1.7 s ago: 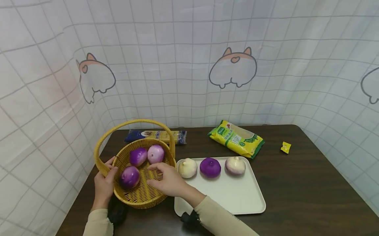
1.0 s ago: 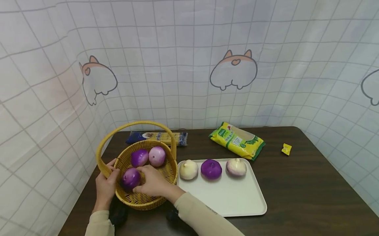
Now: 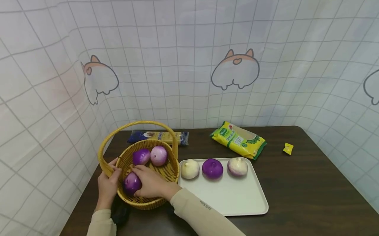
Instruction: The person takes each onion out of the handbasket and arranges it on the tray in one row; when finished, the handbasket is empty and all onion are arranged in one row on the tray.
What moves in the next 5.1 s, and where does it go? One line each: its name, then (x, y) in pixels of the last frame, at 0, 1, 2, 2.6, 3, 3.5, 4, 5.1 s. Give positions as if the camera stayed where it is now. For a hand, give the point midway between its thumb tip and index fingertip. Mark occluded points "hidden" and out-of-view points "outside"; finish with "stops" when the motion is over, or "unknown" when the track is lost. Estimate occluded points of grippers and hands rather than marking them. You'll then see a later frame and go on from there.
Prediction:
white and purple onion: (133, 182) (137, 181) (154, 172) (168, 173) (178, 174) (187, 179) (189, 186) (191, 192)
right hand: (135, 179) (137, 177) (153, 168) (166, 168) (175, 171) (183, 176) (187, 182) (191, 188)

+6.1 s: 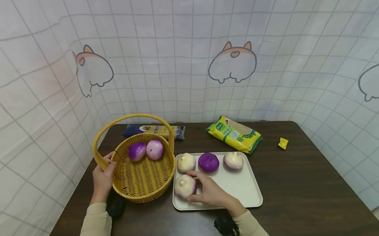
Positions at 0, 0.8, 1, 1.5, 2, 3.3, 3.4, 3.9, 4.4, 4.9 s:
light purple onion: (155, 149) (155, 149) (155, 149) (155, 149) (155, 149) (154, 149) (153, 149) (151, 151) (150, 159) (150, 161)
right hand: (187, 183) (191, 176) (191, 175) (187, 171) (170, 160) (148, 142) (149, 142) (149, 147) (148, 156) (149, 159)

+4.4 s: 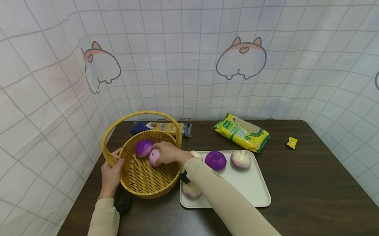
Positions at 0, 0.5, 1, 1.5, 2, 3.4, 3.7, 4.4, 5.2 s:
light purple onion: (157, 157) (157, 158) (157, 160) (154, 152) (159, 152) (199, 162) (211, 165) (221, 174) (220, 181)
right hand: (155, 154) (156, 156) (155, 157) (152, 150) (158, 149) (196, 159) (207, 162) (218, 170) (216, 179)

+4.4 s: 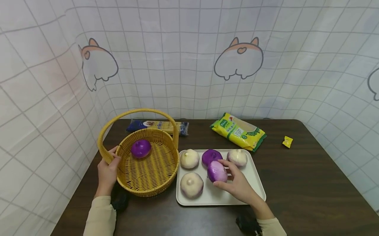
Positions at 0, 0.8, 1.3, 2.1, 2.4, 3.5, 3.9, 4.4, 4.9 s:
light purple onion: (217, 172) (216, 180) (215, 182) stops
right hand: (215, 168) (212, 177) (213, 179) (212, 180) (214, 177) (213, 158) (193, 150) (173, 151) (157, 150)

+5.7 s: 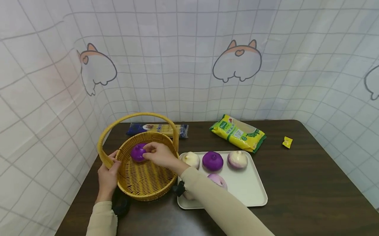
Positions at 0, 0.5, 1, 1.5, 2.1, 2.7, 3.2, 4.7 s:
dark purple onion: (140, 153) (141, 153) (140, 154) (133, 162) (133, 172) (133, 175) (133, 177) (163, 166)
right hand: (145, 151) (146, 148) (142, 153) (137, 159) (135, 167) (134, 171) (135, 172) (162, 161)

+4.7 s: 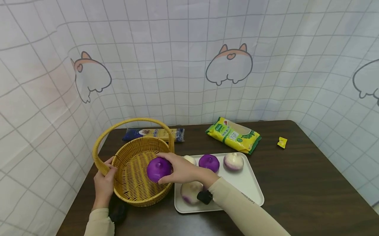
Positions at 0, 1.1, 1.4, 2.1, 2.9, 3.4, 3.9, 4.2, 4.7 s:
dark purple onion: (159, 170) (199, 159) (210, 159) (230, 167) (243, 170) (246, 178) (243, 183) (240, 185) (239, 184)
right hand: (157, 165) (198, 156) (208, 156) (228, 162) (241, 165) (242, 174) (240, 179) stops

